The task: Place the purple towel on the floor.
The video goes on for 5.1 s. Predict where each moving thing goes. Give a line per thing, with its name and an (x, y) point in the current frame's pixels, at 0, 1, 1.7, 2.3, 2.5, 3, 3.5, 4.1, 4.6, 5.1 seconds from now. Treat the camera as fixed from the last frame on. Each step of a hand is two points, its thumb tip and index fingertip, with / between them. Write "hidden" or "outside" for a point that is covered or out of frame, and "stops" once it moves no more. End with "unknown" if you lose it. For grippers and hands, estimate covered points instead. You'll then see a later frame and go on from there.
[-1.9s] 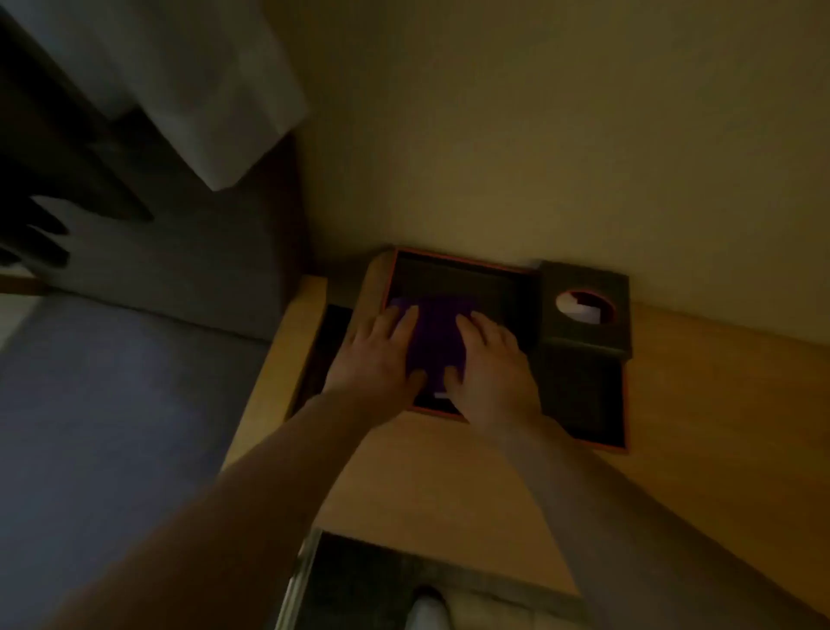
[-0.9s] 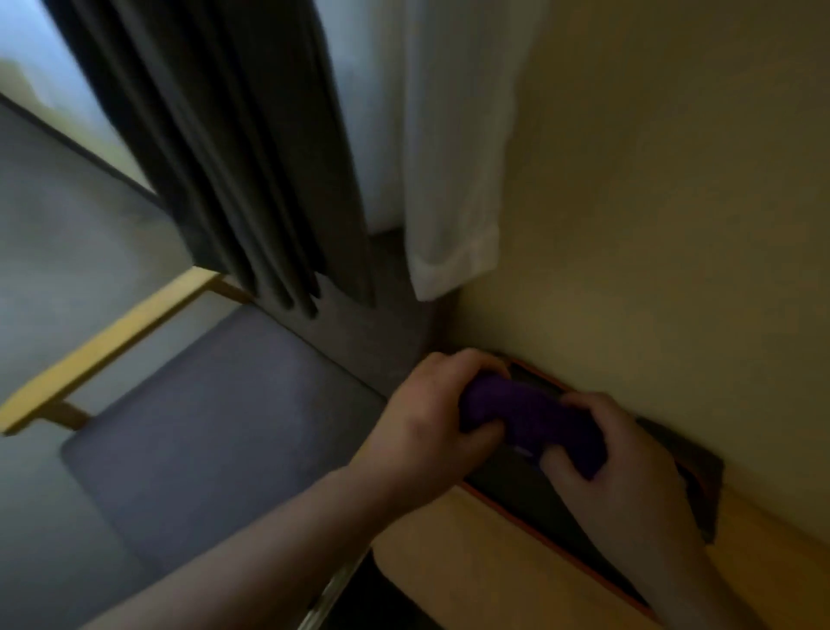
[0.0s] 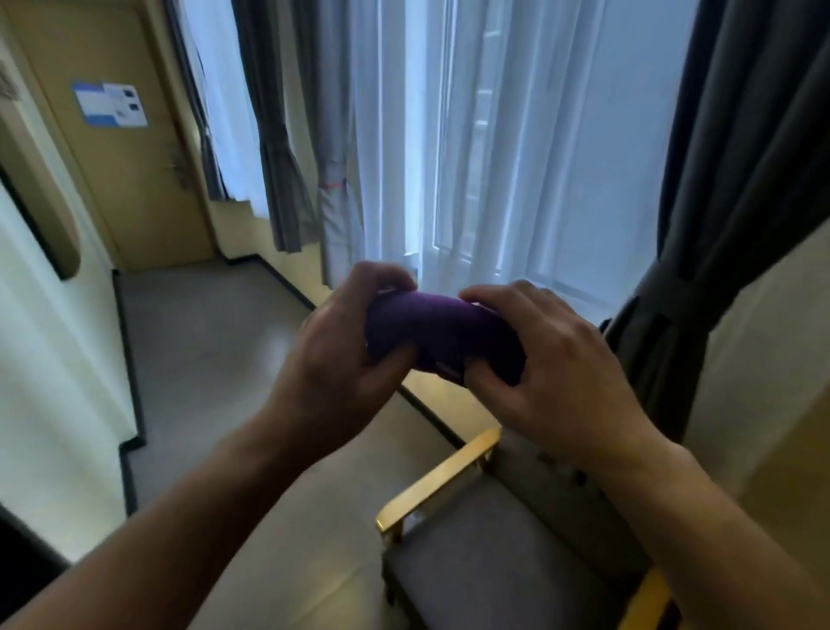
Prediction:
purple towel: (441, 334) (300, 195) (343, 216) (375, 216) (376, 212) (384, 245) (395, 352) (389, 459) (386, 488) (397, 492)
left hand: (417, 344)/(411, 291) (297, 195)/(292, 175) (335, 222)/(344, 213) (374, 220)/(384, 214) (376, 217)/(385, 210) (384, 252)/(395, 245) (388, 357)/(399, 354) (387, 459)/(395, 461) (388, 484)/(396, 491) (400, 485)/(414, 475)
right hand: (459, 362)/(462, 293) (302, 206)/(317, 192) (336, 219)/(349, 213) (364, 214)/(380, 213) (366, 213)/(378, 209) (372, 239)/(386, 238) (385, 347)/(397, 348) (381, 456)/(389, 457) (387, 486)/(388, 479) (398, 491)/(404, 488)

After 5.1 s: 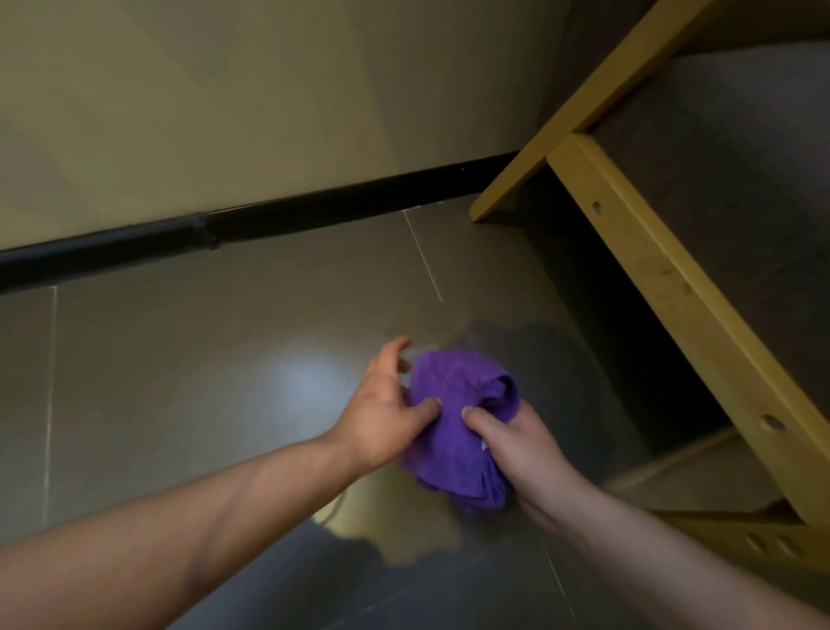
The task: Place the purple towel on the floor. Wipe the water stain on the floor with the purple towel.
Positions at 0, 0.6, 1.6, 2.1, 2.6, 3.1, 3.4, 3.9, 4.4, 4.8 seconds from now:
purple towel: (458, 422) (425, 359) (433, 374) (431, 353) (455, 309) (455, 316) (487, 328) (455, 357) (395, 397) (513, 421)
left hand: (438, 400)/(412, 340) (396, 380)/(400, 351) (438, 399)/(461, 354) (442, 371)/(459, 337) (474, 328)/(481, 293) (448, 297)/(448, 298) (501, 354)/(512, 336) (450, 395)/(475, 355) (405, 420)/(406, 410) (524, 444)/(543, 424)
right hand: (463, 415)/(457, 392) (434, 399)/(433, 378) (548, 390)/(557, 328) (544, 386)/(557, 332) (547, 367)/(563, 340) (548, 369)/(563, 342) (549, 375)/(566, 337) (548, 391)/(573, 348) stops

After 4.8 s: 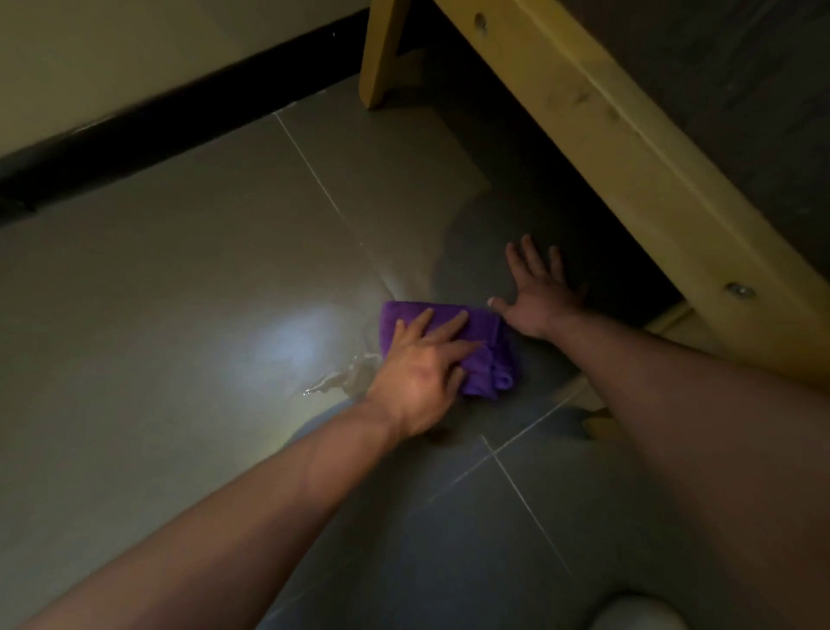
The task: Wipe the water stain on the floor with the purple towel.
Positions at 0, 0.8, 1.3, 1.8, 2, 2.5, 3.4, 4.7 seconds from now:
purple towel: (447, 347) (355, 358) (314, 338) (394, 403) (391, 393) (356, 372) (401, 266) (437, 352)
left hand: (462, 370)/(482, 341) (380, 395)/(389, 355) (319, 390)/(339, 346) (396, 437)/(412, 405) (369, 385)/(387, 361) (376, 421)/(378, 365) (239, 379)/(228, 285) (235, 377)/(223, 283)
right hand: (489, 302)/(509, 246) (488, 300)/(509, 245) (488, 301)/(510, 246) (488, 300)/(510, 245) (486, 302)/(508, 246) (489, 300)/(508, 247) (360, 302)/(371, 256) (402, 390)/(416, 345)

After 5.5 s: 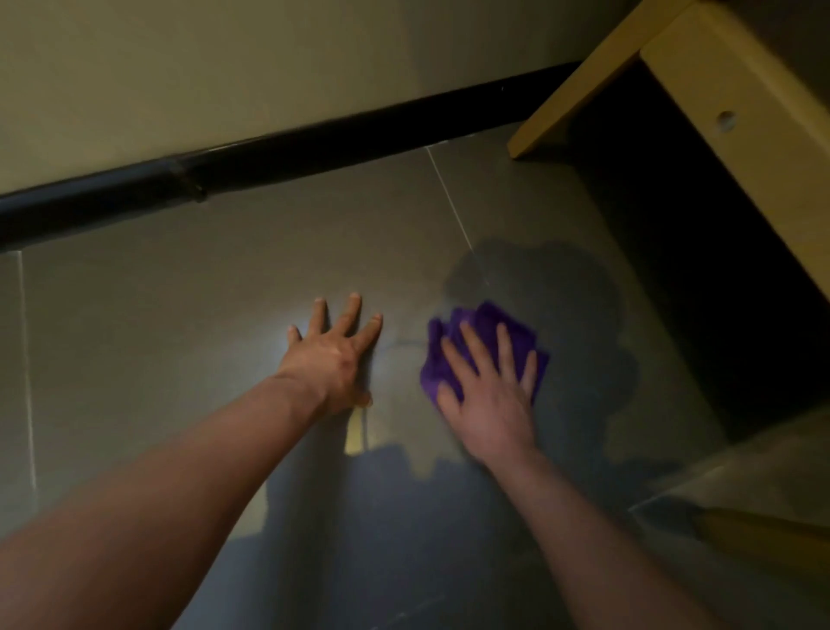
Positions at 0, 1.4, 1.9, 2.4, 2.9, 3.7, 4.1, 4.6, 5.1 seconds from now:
purple towel: (484, 357) (557, 449) (634, 409) (582, 312) (428, 410) (432, 438) (531, 437) (481, 355) (488, 339)
left hand: (367, 401)/(377, 313) (371, 400)/(377, 312) (373, 398)/(378, 315) (375, 399)/(377, 309) (367, 404)/(357, 310) (369, 416)/(361, 333) (404, 437)/(403, 346) stops
right hand: (443, 391)/(449, 348) (514, 485)/(522, 434) (593, 422)/(603, 383) (540, 329)/(549, 290) (403, 472)/(386, 420) (406, 507)/(386, 451) (507, 492)/(489, 439) (442, 390)/(437, 345) (447, 366)/(451, 320)

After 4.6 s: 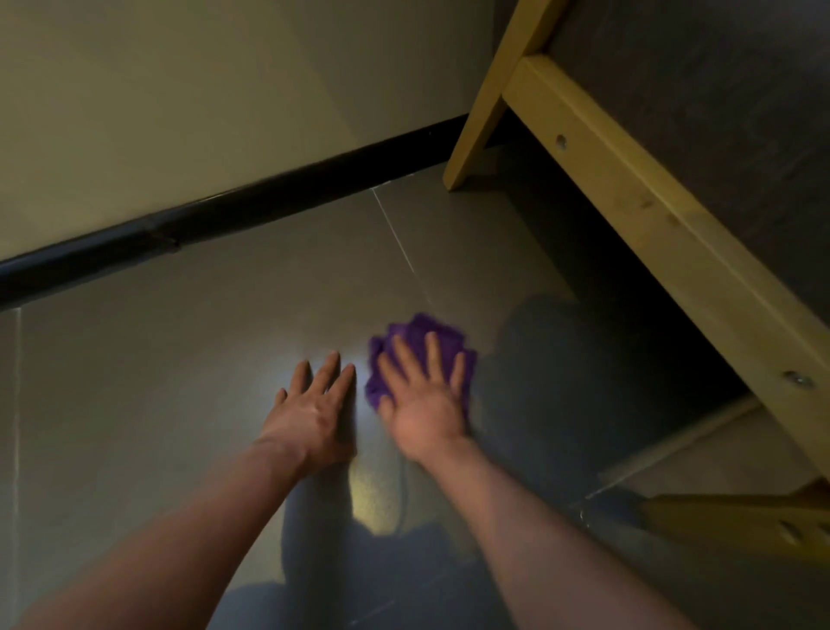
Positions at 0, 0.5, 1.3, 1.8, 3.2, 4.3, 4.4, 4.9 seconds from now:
purple towel: (420, 366) (426, 352) (499, 319) (417, 301) (407, 450) (529, 334) (472, 321) (475, 336)
left hand: (355, 450)/(347, 361) (355, 448)/(348, 360) (377, 440)/(348, 374) (371, 434)/(348, 363) (328, 477)/(285, 381) (366, 466)/(333, 372) stops
right hand: (383, 401)/(382, 362) (389, 379)/(393, 337) (468, 338)/(474, 304) (397, 328)/(387, 295) (384, 509)/(365, 460) (487, 340)/(498, 312) (432, 331)/(441, 301) (438, 351)/(446, 320)

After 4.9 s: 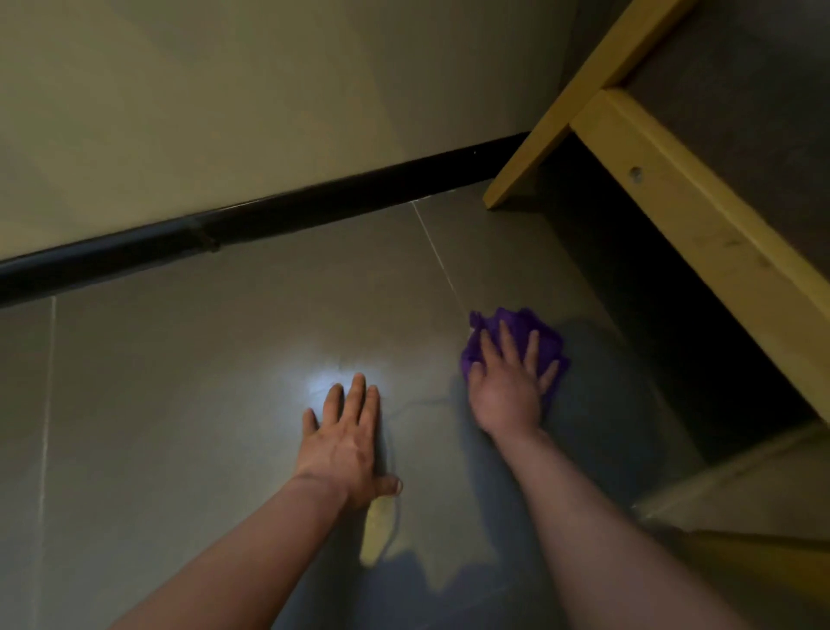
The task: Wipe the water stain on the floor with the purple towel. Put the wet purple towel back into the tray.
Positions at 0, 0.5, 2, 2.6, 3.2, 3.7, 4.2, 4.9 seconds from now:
purple towel: (514, 355) (521, 358) (404, 403) (395, 367) hidden hidden hidden hidden
left hand: (402, 481)/(370, 382) (385, 482)/(368, 392) (387, 450)/(369, 373) (385, 375)/(372, 350) unknown
right hand: (476, 368)/(483, 337) (490, 371)/(495, 338) (410, 424)/(390, 375) (414, 380)/(415, 346) unknown

